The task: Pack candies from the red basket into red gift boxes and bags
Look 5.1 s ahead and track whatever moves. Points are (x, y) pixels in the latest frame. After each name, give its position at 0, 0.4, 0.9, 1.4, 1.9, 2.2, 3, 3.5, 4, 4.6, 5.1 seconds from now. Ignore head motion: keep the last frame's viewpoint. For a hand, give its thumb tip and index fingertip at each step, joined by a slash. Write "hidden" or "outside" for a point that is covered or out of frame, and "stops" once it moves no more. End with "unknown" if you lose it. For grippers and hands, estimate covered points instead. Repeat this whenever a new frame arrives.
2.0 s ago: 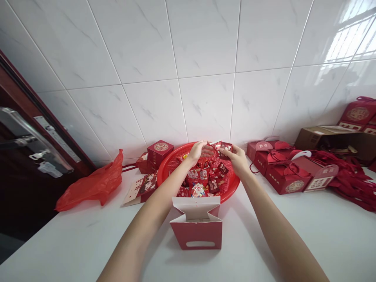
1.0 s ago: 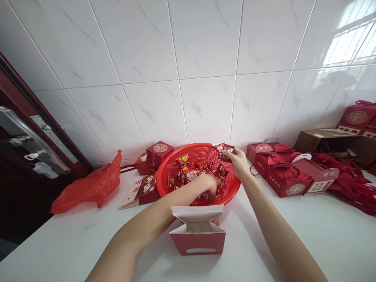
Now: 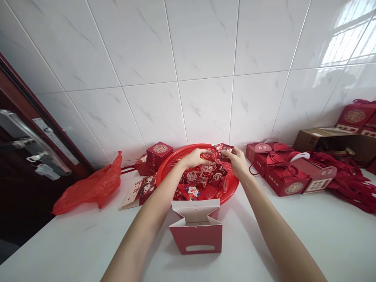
bunch of dark red and white candy packets: (224, 151) (224, 152) (224, 152) (223, 152) (221, 152) (218, 149) (204, 183) (198, 209) (194, 203) (195, 201) hidden
left hand: (214, 165)/(216, 156) (213, 159)/(213, 155) (206, 151)/(211, 150) (207, 155)/(212, 149) (203, 155)/(201, 148) (194, 168)/(194, 157) (188, 208)/(193, 207) (188, 220)/(194, 202) (189, 221)/(195, 206) (188, 221)/(195, 203) (188, 221)/(199, 200)
right hand: (221, 150)/(222, 149) (221, 150)/(222, 149) (220, 150)/(222, 148) (220, 150)/(222, 148) (218, 151)/(218, 147) (216, 148)/(215, 146) (210, 181)/(205, 175) (204, 196)/(198, 199) (190, 212)/(188, 213) (189, 205)/(183, 207) (200, 192)/(196, 188)

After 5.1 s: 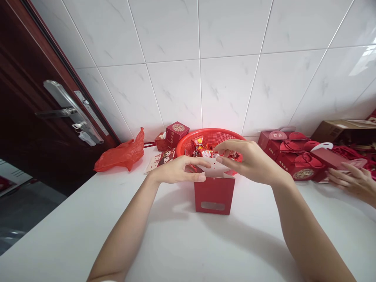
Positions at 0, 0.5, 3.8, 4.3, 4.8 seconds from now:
red gift box with window: (214, 190) (212, 179) (334, 163) stops
cartoon couple gift bag: (160, 161) (160, 161) (160, 161) (161, 162) (157, 174)
left hand: (206, 180)/(214, 168) (204, 158)/(205, 138) (157, 153)/(157, 151) (144, 165)/(145, 167) (147, 143)/(144, 149)
right hand: (218, 157)/(214, 156) (225, 158)/(220, 145) unknown

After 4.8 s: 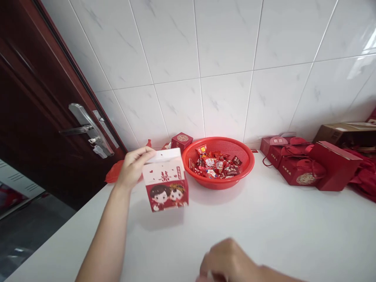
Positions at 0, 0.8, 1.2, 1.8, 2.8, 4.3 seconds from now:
cartoon couple gift bag: (166, 182) (218, 201) (217, 198) stops
bunch of orange-red and dotted candy packets: hidden hidden hidden hidden (234, 153) (239, 141)
left hand: (157, 153)/(154, 159) (213, 181)/(214, 186) (209, 158)/(213, 156) (211, 181)/(215, 170) (216, 160)/(219, 156) (224, 166)/(226, 164)

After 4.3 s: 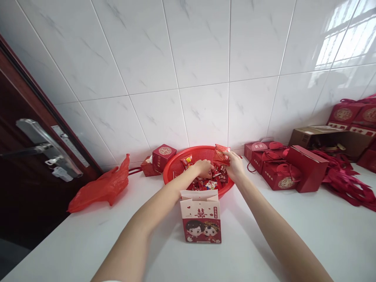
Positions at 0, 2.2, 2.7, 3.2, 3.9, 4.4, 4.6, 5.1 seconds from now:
right hand: (223, 152)/(226, 154) (220, 154)/(223, 153) (219, 154)/(222, 153) (218, 155)/(220, 153) (218, 155)/(222, 153) (218, 155)/(221, 153) (218, 155)/(221, 153) (213, 156)/(215, 153)

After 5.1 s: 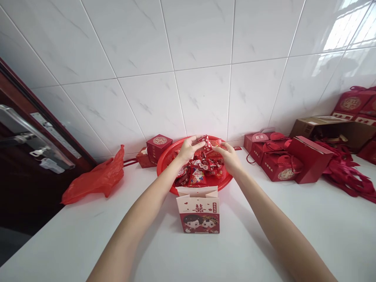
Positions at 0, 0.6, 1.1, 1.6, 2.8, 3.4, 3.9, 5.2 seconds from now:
bunch of orange-red and dotted candy packets: (214, 146) (214, 147) (218, 144) (220, 144) (207, 164) (208, 175) (204, 173) (200, 193)
left hand: (208, 143)/(207, 138) (209, 140)/(206, 145) (204, 166)/(210, 163) (205, 142)/(202, 143) (191, 177)/(190, 168) (195, 197)/(195, 191) (195, 206)/(199, 191) (192, 210)/(201, 186)
right hand: (212, 147)/(214, 144) (212, 146)/(216, 142) (219, 143)/(223, 141) (219, 142)/(223, 141) (208, 161)/(203, 153) (206, 173)/(199, 159) (203, 180)/(201, 163) (200, 194)/(207, 196)

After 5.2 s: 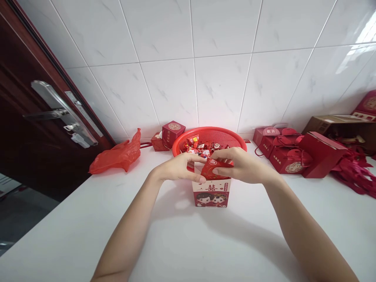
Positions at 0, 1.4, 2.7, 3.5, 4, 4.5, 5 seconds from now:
cartoon couple gift bag: (211, 189) (211, 164) (218, 167) (218, 172) (218, 168) (220, 170) (265, 134)
left hand: (207, 182)/(214, 165) (201, 148)/(198, 128) (208, 149)/(204, 135) (208, 150)/(204, 143) (202, 142)/(204, 150) (204, 145)/(206, 153) (214, 159)/(215, 158)
right hand: (215, 170)/(221, 172) (221, 154)/(216, 140) (231, 148)/(221, 133) (229, 142)/(220, 133) (233, 141)/(225, 141) (234, 147)/(235, 152) (295, 115)/(295, 130)

